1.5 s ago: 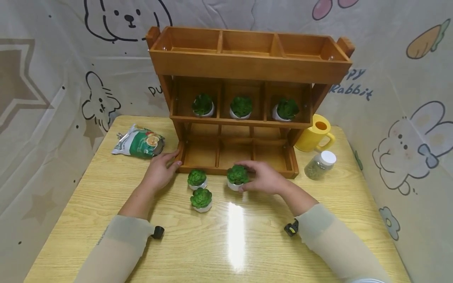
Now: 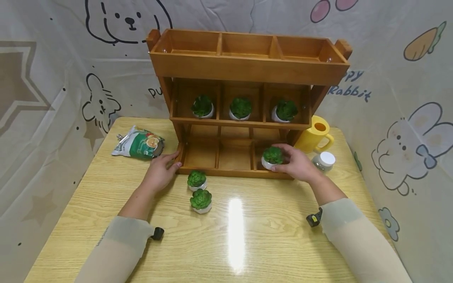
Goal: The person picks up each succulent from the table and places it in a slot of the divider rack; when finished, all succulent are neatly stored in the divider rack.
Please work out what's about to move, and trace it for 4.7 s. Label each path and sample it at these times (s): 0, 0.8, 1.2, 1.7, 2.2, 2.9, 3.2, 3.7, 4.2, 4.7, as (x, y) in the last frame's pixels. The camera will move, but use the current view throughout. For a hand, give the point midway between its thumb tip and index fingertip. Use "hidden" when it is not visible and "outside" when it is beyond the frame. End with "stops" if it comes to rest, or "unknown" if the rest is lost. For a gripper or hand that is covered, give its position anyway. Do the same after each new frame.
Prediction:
right hand: (270, 157) (269, 154) (268, 156) (268, 155) (269, 153) (265, 152) (259, 156) (248, 163) (237, 170) (225, 178)

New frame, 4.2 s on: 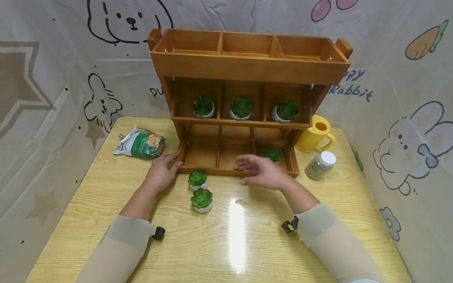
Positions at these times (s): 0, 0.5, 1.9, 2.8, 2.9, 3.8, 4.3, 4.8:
green succulent in white pot: (202, 200) (202, 200) (202, 200) (201, 201) (201, 201) (215, 193) (224, 183) (231, 176)
right hand: (237, 169) (225, 177) (205, 196) (201, 198) (201, 198) (215, 192) (224, 182) (231, 174)

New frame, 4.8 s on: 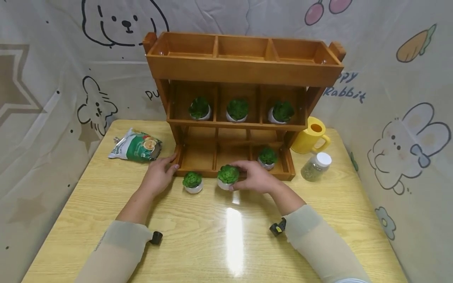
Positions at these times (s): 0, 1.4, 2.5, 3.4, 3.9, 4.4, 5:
green succulent in white pot: (228, 178) (234, 157) stops
right hand: (228, 176) (235, 156) (234, 156) (235, 152) (238, 149) (235, 153) (227, 161)

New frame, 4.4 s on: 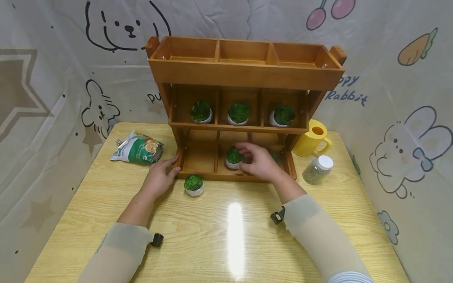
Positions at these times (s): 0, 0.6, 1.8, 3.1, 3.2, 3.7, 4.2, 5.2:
right hand: (237, 155) (228, 163) (208, 181) (191, 184) (190, 185) (187, 188) (189, 189) (193, 183)

